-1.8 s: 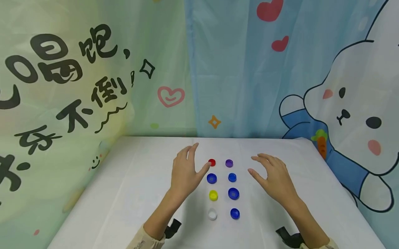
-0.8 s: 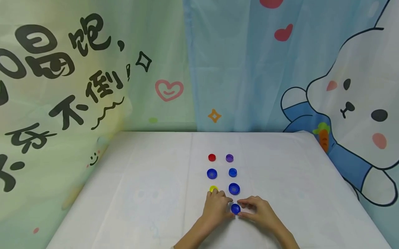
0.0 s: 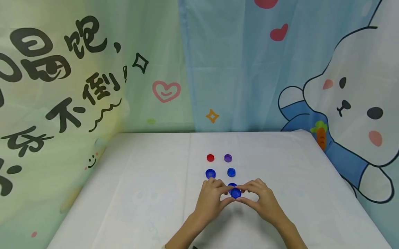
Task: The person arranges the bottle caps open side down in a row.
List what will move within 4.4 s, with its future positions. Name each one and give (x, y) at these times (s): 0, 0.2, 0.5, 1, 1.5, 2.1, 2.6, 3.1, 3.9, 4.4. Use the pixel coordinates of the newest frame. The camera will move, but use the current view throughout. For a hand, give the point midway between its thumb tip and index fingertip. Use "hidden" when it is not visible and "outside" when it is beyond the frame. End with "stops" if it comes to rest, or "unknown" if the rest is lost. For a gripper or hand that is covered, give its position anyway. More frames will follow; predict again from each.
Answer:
small dark blue bottle cap: (236, 193) (236, 188) (234, 188) (235, 187) (234, 187) (231, 182) (232, 190) (236, 189) (236, 199) (234, 208)
left hand: (239, 192) (239, 188) (237, 186) (234, 186) (234, 186) (231, 184) (233, 189) (235, 189) (238, 198) (235, 208)
right hand: (240, 192) (241, 187) (240, 187) (240, 187) (238, 186) (238, 183) (237, 188) (240, 188) (240, 198) (239, 206)

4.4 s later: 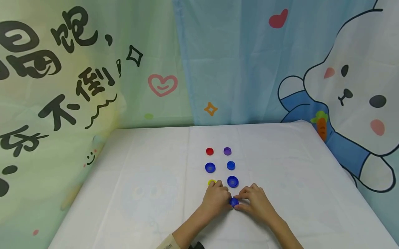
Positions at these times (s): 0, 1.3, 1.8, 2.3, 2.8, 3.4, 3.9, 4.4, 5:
large blue bottle cap: (233, 182) (234, 173) (234, 171) (232, 173) (231, 169) (232, 172) (234, 170) (232, 178) (231, 183)
left hand: (234, 202) (236, 172) (234, 169) (232, 171) (231, 168) (233, 172) (236, 171) (235, 178) (232, 183)
right hand: (238, 199) (240, 172) (241, 171) (239, 173) (240, 170) (240, 172) (242, 170) (238, 178) (236, 182)

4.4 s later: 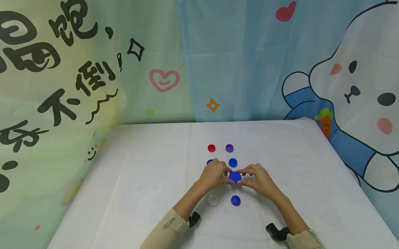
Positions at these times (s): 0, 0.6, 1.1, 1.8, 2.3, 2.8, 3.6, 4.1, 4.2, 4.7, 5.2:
small lighter blue bottle cap: (233, 163) (233, 163) (233, 163) (233, 155) (232, 158) (231, 161) (229, 160) (231, 164) (231, 163) (232, 159) (233, 154)
left hand: (237, 176) (234, 181) (234, 161) (235, 155) (234, 159) (230, 161) (229, 160) (231, 163) (232, 163) (233, 159) (235, 155)
right hand: (240, 176) (239, 180) (241, 160) (239, 155) (239, 159) (237, 162) (239, 158) (237, 161) (237, 162) (238, 158) (239, 154)

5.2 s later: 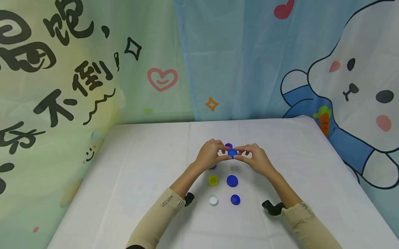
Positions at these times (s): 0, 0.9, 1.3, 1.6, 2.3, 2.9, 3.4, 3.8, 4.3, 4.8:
small lighter blue bottle cap: (233, 153) (231, 163) stops
purple bottle cap: (229, 146) (229, 146) (229, 146) (230, 147) (234, 145) (235, 160) (231, 163) (231, 163) (231, 163) (231, 158)
left hand: (234, 154) (232, 163) (230, 149) (231, 146) (234, 145) (233, 159) (230, 163) (230, 162) (231, 163) (232, 157)
right hand: (238, 153) (235, 163) (239, 151) (235, 146) (238, 145) (240, 161) (238, 163) (236, 163) (238, 160) (237, 157)

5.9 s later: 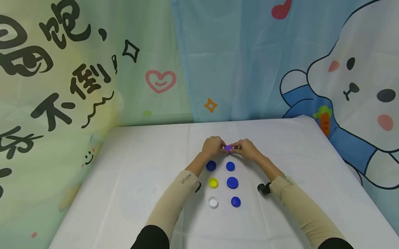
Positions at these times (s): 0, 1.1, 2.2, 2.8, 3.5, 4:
red bottle cap: hidden (210, 149) (218, 162) (217, 164) (218, 167) (218, 161)
left hand: (230, 148) (212, 147) (219, 162) (219, 165) (219, 164) (219, 162)
right hand: (234, 148) (216, 147) (224, 162) (223, 164) (225, 165) (225, 160)

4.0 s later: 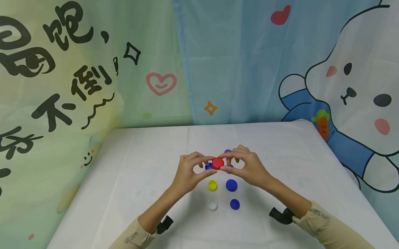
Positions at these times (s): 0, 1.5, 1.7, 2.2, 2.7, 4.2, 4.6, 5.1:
red bottle cap: (218, 163) (210, 155) stops
large blue bottle cap: (209, 167) (209, 167) (209, 167) (210, 165) (215, 159) (217, 169) (214, 164) (212, 166)
left hand: (219, 164) (210, 157) (211, 165) (213, 164) (216, 159) (217, 168) (215, 164) (214, 165)
right hand: (225, 162) (219, 154) (220, 161) (217, 164) (222, 159) (225, 168) (220, 164) (218, 166)

